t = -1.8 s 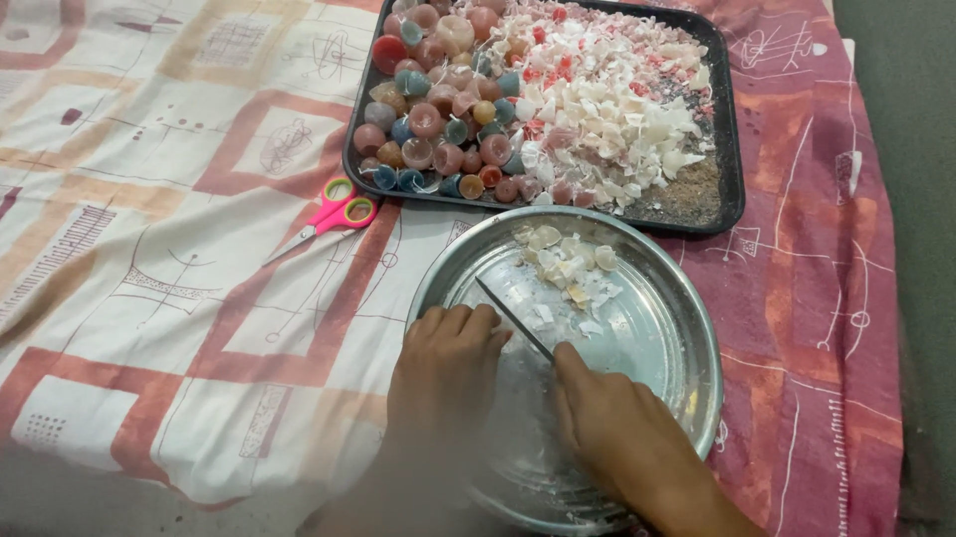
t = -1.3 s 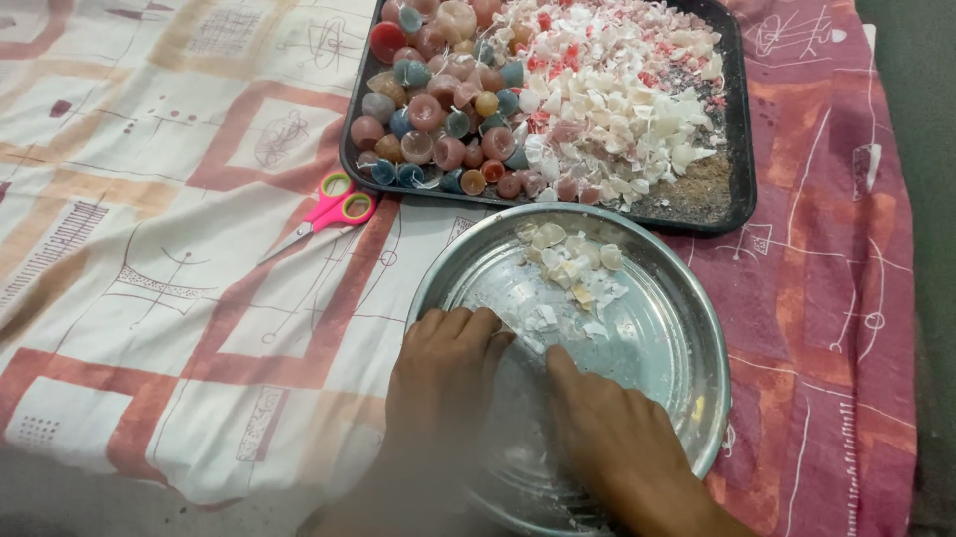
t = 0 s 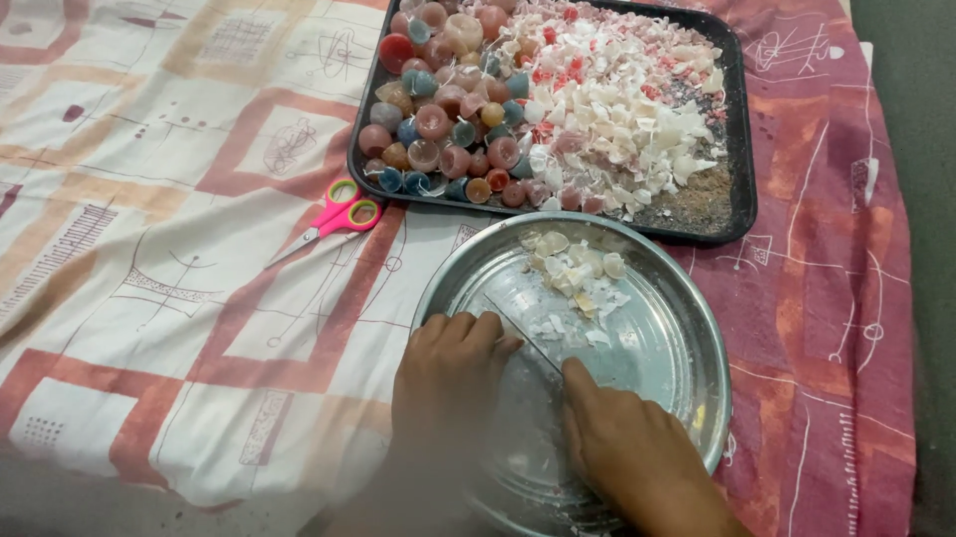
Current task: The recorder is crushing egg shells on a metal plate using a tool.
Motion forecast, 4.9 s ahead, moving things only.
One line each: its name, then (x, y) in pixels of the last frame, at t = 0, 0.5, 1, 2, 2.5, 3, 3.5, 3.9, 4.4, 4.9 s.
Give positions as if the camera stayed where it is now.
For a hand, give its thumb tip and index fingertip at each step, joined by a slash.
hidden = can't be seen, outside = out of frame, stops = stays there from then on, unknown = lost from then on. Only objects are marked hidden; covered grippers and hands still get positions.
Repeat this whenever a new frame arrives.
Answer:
knife with looped cream handle: (536, 346) (524, 325) (543, 353) (536, 348) (523, 327) (524, 316) (546, 330) (523, 333) (528, 340) (524, 314)
left hand: (518, 344)/(494, 347) (516, 347)/(495, 346) (517, 351)/(498, 342) (517, 341)/(500, 341) (514, 341)/(501, 334) (517, 346)/(503, 337) (505, 339)/(502, 313) (502, 336)/(492, 328) stops
right hand: (571, 409)/(575, 374) (561, 389)/(568, 366) (574, 410)/(580, 390) (570, 410)/(573, 376) (569, 389)/(565, 347) (577, 382)/(578, 357) (577, 382)/(576, 353) (563, 397)/(549, 331) (571, 397)/(551, 340) (589, 389)/(555, 325)

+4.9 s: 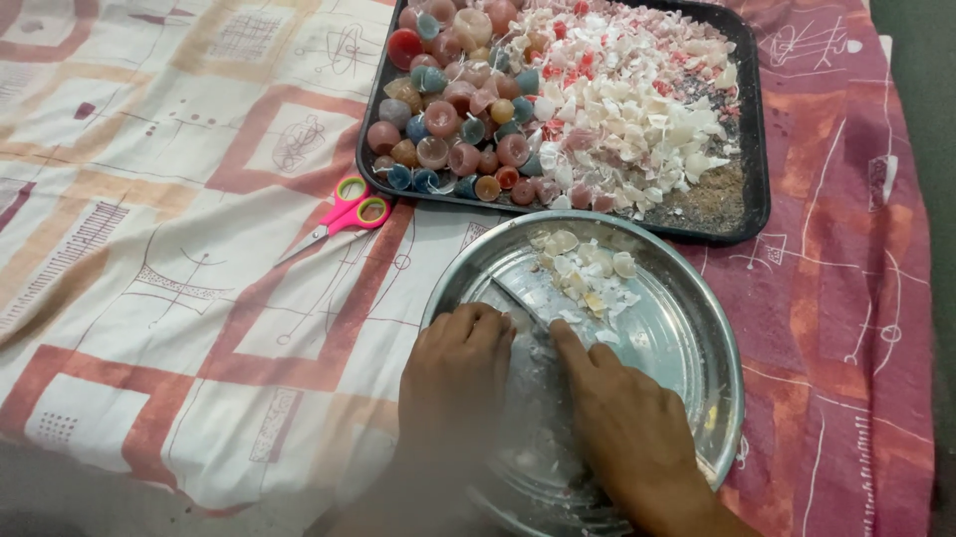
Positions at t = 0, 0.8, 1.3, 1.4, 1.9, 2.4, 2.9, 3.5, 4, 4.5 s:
knife with looped cream handle: (532, 313) (528, 335) (522, 303) (527, 301) (527, 330) (526, 333) (526, 317) (524, 324) (508, 311) (521, 327)
right hand: (598, 391)/(563, 325) (588, 423)/(544, 334) (588, 383)/(542, 302) (585, 384)/(546, 306) (585, 422)/(546, 333) (590, 419)/(544, 331) (591, 412)/(550, 325) (605, 413)/(546, 336) (564, 404)/(532, 317) (581, 424)/(539, 329)

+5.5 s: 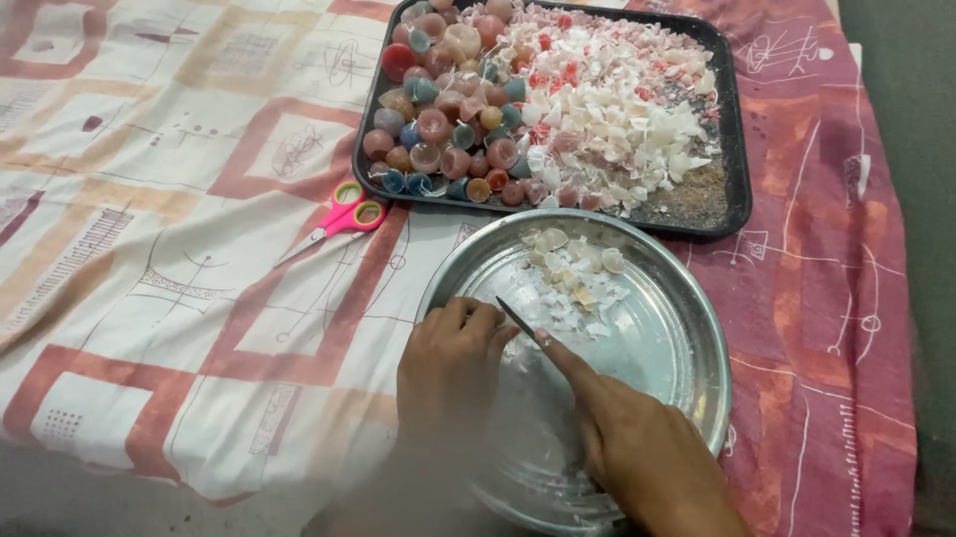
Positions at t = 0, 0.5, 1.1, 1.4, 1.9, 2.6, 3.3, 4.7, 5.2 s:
knife with looped cream handle: (524, 327) (516, 316) (501, 276) (528, 300) (532, 323) (520, 302) (530, 322) (538, 303) (555, 388)
left hand: (515, 328)/(496, 327) (513, 323)/(500, 321) (513, 325)/(498, 320) (515, 324)/(497, 320) (513, 323)/(497, 321) (515, 326)/(498, 321) (523, 337)/(496, 324) (518, 340)/(504, 311) (489, 339)/(504, 298)
right hand: (580, 406)/(549, 329) (587, 400)/(533, 320) (549, 348)/(521, 288) (571, 373)/(547, 301) (576, 411)/(554, 331) (597, 389)/(540, 314) (585, 412)/(557, 334) (581, 387)/(555, 304) (653, 457)/(593, 395)

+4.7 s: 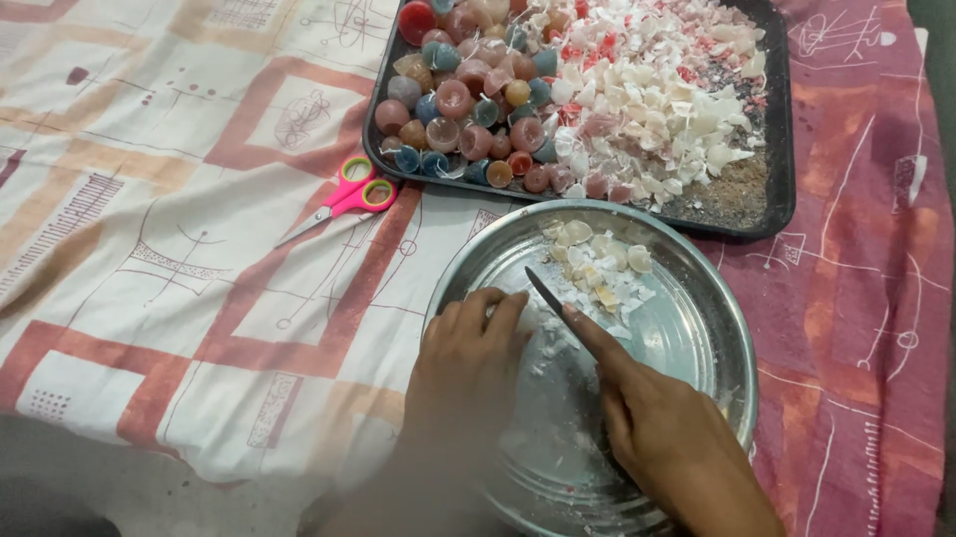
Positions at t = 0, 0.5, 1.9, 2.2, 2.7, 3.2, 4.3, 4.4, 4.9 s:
knife with looped cream handle: (553, 300) (564, 388) (537, 329) (538, 314) (544, 328) (541, 327) stops
left hand: (530, 340)/(516, 308) (498, 336)/(517, 293) (525, 345)/(521, 334) (525, 342)/(523, 330) (532, 344)/(515, 333) (534, 343)/(519, 330) stops
right hand: (594, 392)/(571, 302) (665, 468)/(604, 398) (601, 428)/(560, 334) (619, 402)/(556, 323) (609, 432)/(574, 341) (617, 428)/(580, 345) (597, 418)/(567, 330) stops

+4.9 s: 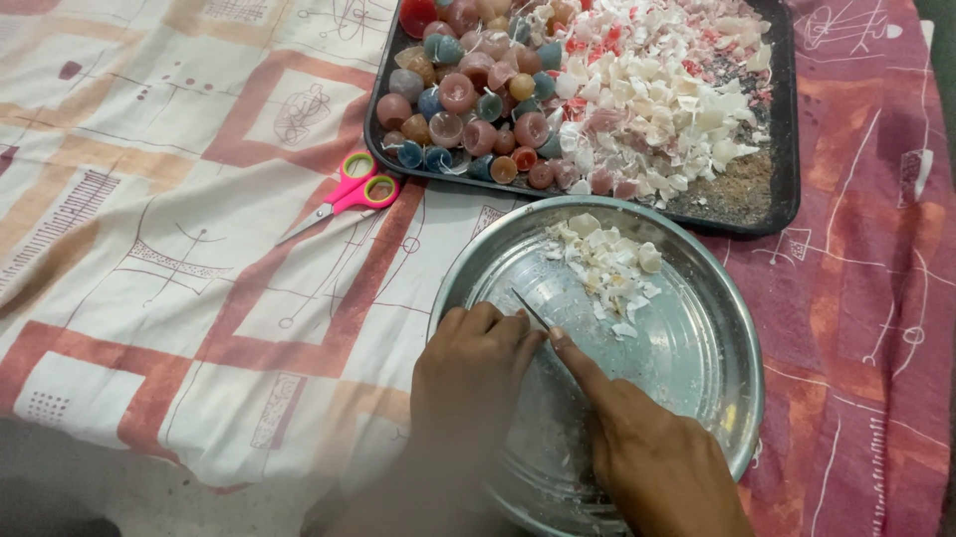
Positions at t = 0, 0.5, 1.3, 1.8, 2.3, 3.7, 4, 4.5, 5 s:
knife with looped cream handle: (539, 318) (529, 316) (543, 316) (546, 316) (538, 313) (613, 348) (576, 339) (613, 357) (597, 364)
left hand: (537, 336)/(523, 327) (533, 336)/(519, 332) (540, 342)/(524, 332) (536, 341)/(528, 324) (540, 337)/(524, 334) (548, 362)/(526, 336) (549, 355)/(508, 325) (527, 362)/(517, 336) (531, 356)/(523, 340)
right hand: (601, 420)/(566, 334) (591, 402)/(555, 319) (591, 409)/(566, 317) (586, 406)/(567, 319) (591, 410)/(560, 319) (643, 414)/(640, 361) (637, 417)/(612, 344) (585, 354)/(660, 412) (622, 380)/(626, 348)

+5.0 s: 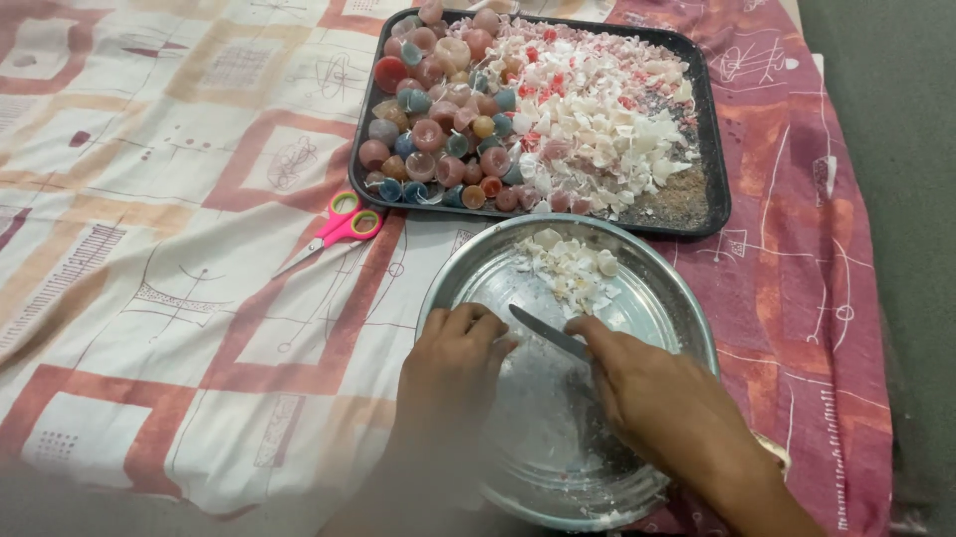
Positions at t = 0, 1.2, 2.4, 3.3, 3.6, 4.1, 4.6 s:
knife with looped cream handle: (568, 343) (527, 308) (561, 347) (547, 316) (541, 303) (643, 213) (584, 318)
small white shell-like piece: (509, 337) (510, 319) (512, 335) (510, 324) (516, 317) stops
left hand: (510, 344)/(502, 330) (497, 355)/(509, 323) (500, 342)/(496, 279) (492, 333)/(501, 295) (492, 340)/(502, 304) (513, 353)/(505, 304) (516, 340)/(499, 287)
right hand: (589, 351)/(591, 328) (548, 275)/(558, 284) (605, 375)/(576, 338) (589, 290)/(560, 310) (573, 289)/(559, 292) (542, 282)/(550, 288) (609, 341)/(589, 321)

